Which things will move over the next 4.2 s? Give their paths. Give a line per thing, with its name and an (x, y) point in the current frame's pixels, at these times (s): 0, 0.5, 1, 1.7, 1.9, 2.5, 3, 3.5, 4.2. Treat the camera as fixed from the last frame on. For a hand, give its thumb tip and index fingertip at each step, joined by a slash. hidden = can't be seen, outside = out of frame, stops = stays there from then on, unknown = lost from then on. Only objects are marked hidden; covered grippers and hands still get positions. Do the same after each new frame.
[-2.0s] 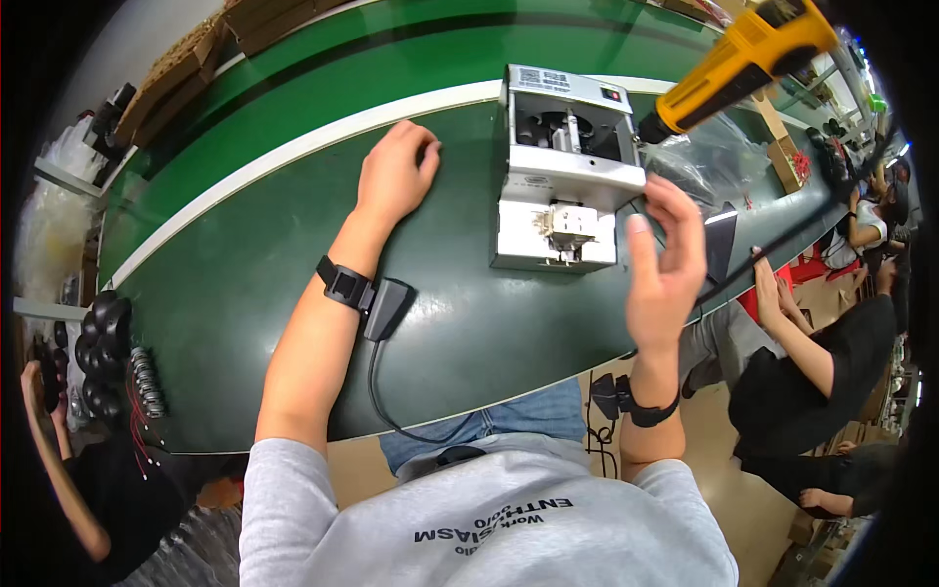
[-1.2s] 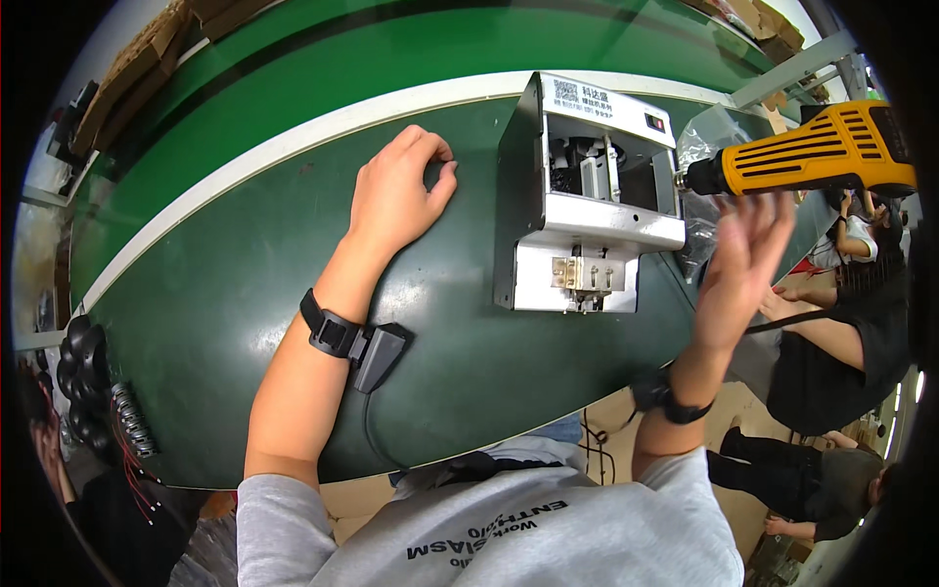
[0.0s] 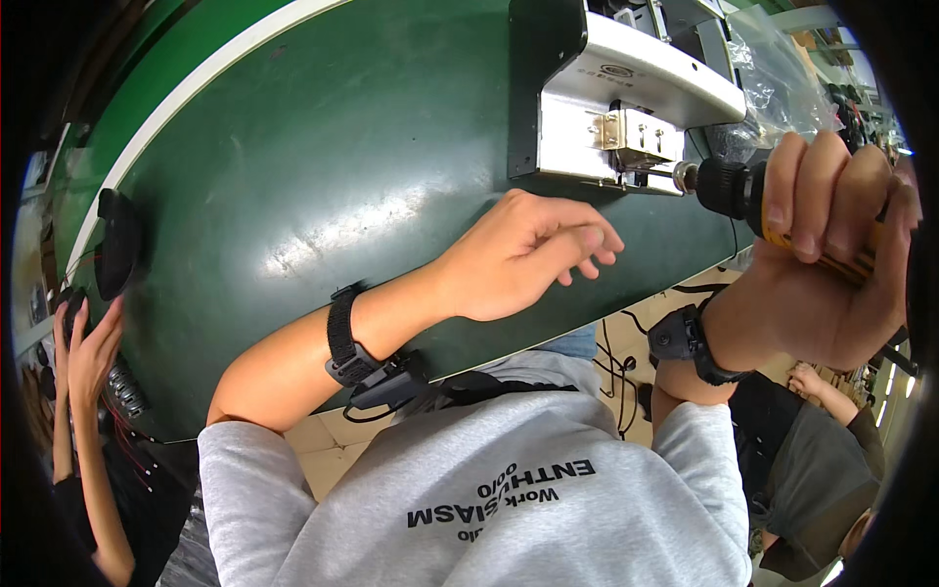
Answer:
yellow electric screwdriver: (814, 213) (800, 258) (817, 217) (792, 277) (825, 244) (811, 238) (774, 254) (811, 215) (862, 305)
left hand: (593, 231)/(614, 249) (612, 222)/(630, 220) (598, 231)/(611, 241) (606, 225)/(624, 230) (605, 216)/(614, 230) (593, 221)/(614, 232) (609, 219)/(621, 219) (600, 221)/(613, 228) (650, 235)/(641, 244)
right hand: (900, 240)/(891, 204) (898, 269)/(899, 203) unknown

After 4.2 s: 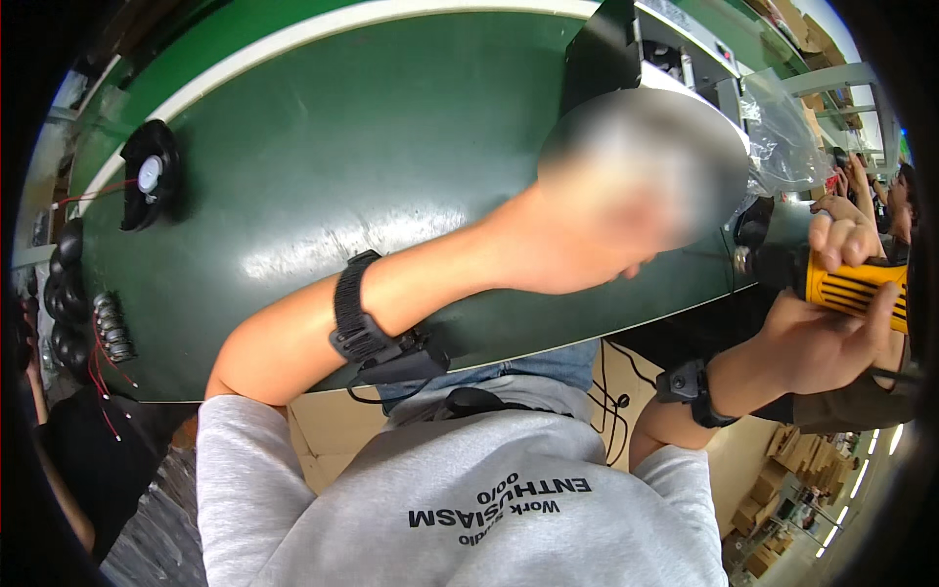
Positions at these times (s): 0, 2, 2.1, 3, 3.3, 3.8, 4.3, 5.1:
yellow electric screwdriver: (844, 283) (836, 148) stops
black speaker housing with red wire: (148, 175) (148, 175) (148, 175) (186, 159) (373, 176) (469, 212) (500, 216) (508, 224)
left hand: (672, 238)/(662, 250) (547, 107)/(529, 117) (560, 98)/(542, 110) (207, 175)/(164, 169) (397, 227)/(319, 164) (417, 256)/(410, 123) (486, 270)/(481, 146) (479, 268)/(500, 177)
right hand: (887, 295)/(880, 209) (728, 234)/(728, 223) (732, 237)/(717, 225) (718, 216)/(699, 222) (449, 245)/(462, 159) (544, 252)/(511, 180) (517, 237)/(539, 207) (501, 234)/(527, 192)

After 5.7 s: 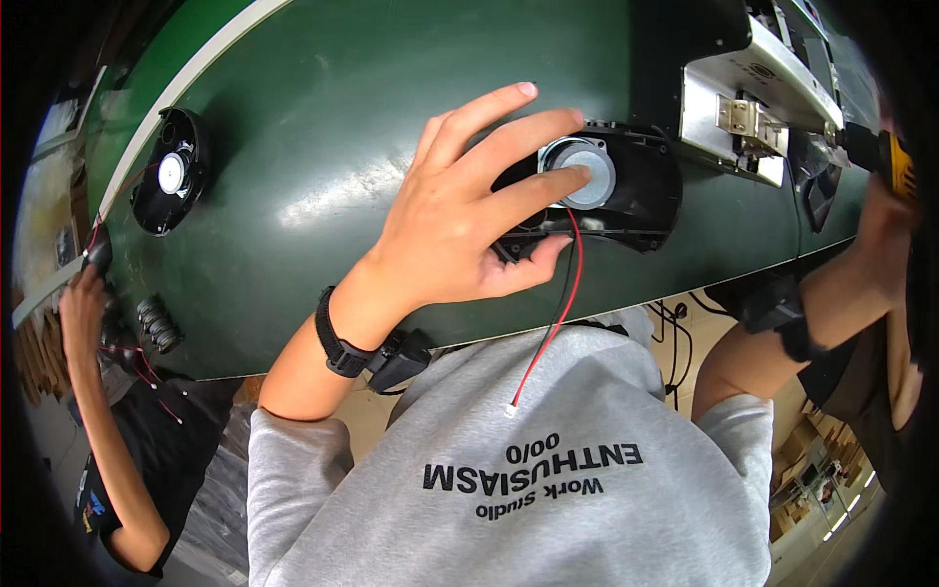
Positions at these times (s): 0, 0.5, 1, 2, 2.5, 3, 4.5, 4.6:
yellow electric screwdriver: hidden (910, 247) (896, 225) (733, 132) (715, 137) (687, 126) (812, 281) (807, 279)
left hand: (544, 232)/(580, 183) (549, 248)/(575, 208) (548, 237)/(576, 201) (572, 237)/(583, 216) (576, 235)/(586, 216) (572, 237)/(581, 218) (559, 241)/(582, 212) (560, 242)/(583, 213)

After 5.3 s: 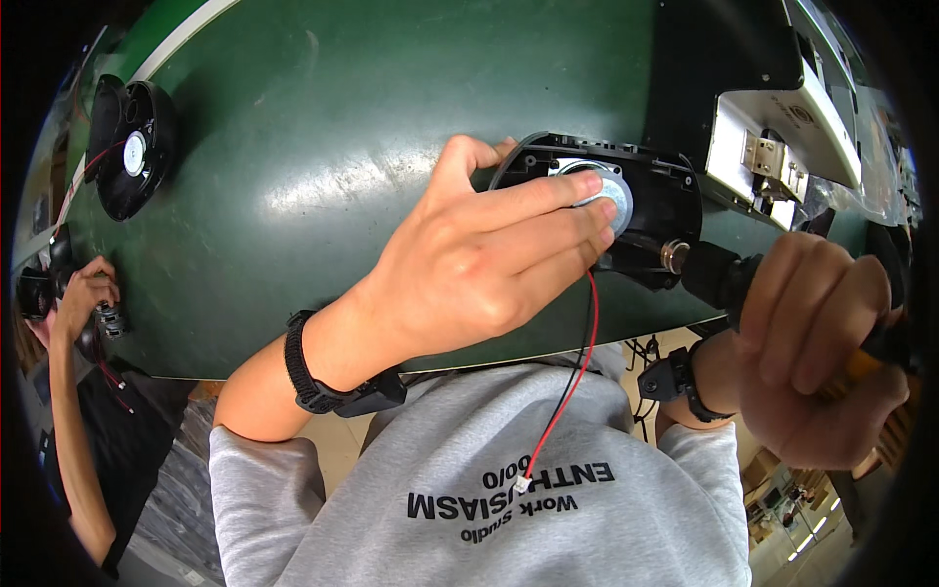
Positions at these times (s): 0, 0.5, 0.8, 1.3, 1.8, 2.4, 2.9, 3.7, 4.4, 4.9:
yellow electric screwdriver: (800, 316) (797, 312) (861, 322) (897, 219) (897, 226) (897, 226) (897, 226) (897, 226) (897, 226) (905, 300)
black speaker housing with red wire: (599, 205) (603, 201) (568, 200) outside hidden hidden hidden hidden hidden hidden
black speaker housing with red wire: (136, 151) (136, 151) (136, 151) (136, 151) (157, 141) (559, 236) (636, 277) (620, 275) (629, 266) (610, 248)
left hand: (563, 268)/(586, 243) (569, 259)/(598, 238) (515, 266)/(558, 208) outside (188, 139)/(169, 66) (494, 238)/(428, 183) (584, 307)/(646, 213) (596, 316)/(635, 216) (588, 312)/(623, 269) (564, 304)/(609, 270)
right hand: (869, 427)/(904, 352) (868, 357)/(888, 323) unknown

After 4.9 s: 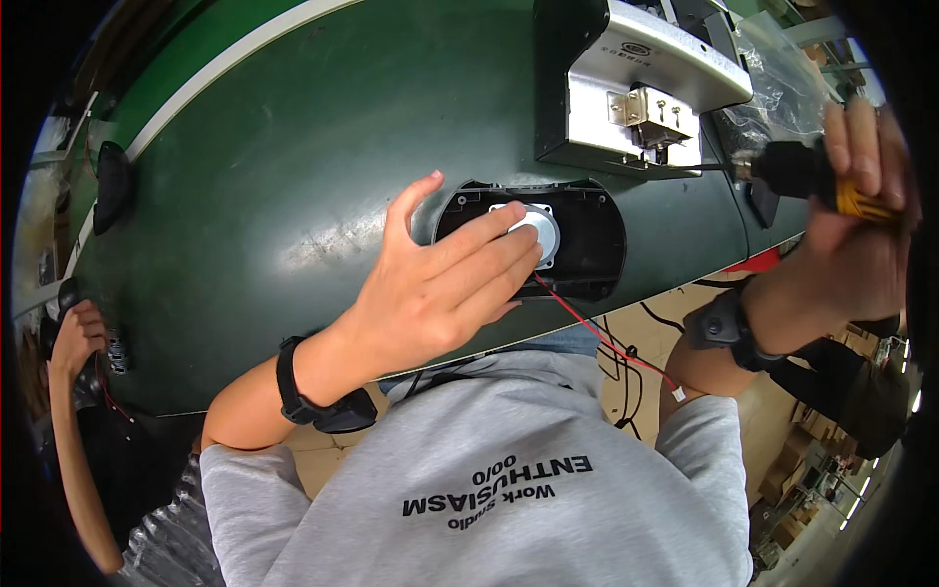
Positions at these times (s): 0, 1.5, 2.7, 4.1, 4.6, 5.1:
yellow electric screwdriver: (851, 183) (720, 206) (851, 253) (753, 283) (730, 283) (772, 278)
black speaker housing with red wire: (531, 239) (568, 241) (526, 246) (555, 232) (561, 230) (556, 223)
left hand: (505, 300)/(530, 257) (535, 294)/(546, 268) (505, 294)/(529, 259) (525, 281)/(546, 243) stops

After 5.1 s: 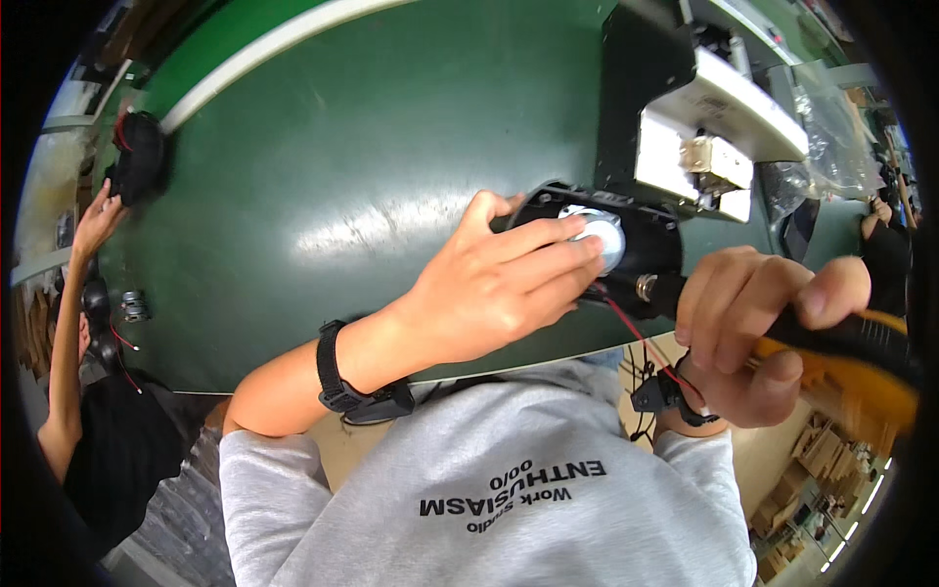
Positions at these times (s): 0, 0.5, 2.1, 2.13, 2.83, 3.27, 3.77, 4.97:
yellow electric screwdriver: (792, 338) (871, 242) (865, 178) (865, 178) (865, 178) (865, 178) (886, 203) (783, 283)
black speaker housing with red wire: (594, 245) outside hidden hidden hidden hidden hidden hidden
black speaker housing with red wire: (136, 161) (136, 161) (598, 293) (596, 295) (596, 291) (599, 280) (591, 274) (586, 286)
left hand: (561, 300)/(588, 269) outside (561, 346)/(578, 319) (564, 342)/(579, 295) (570, 335)/(579, 243) (557, 326)/(598, 289) (564, 332)/(599, 294) (588, 329)/(602, 307)
right hand: (780, 393)/(823, 298) (810, 264)/(814, 194) (596, 312)/(617, 288) (596, 308)/(621, 283) (595, 302)/(622, 260) (707, 298)/(712, 261) unknown

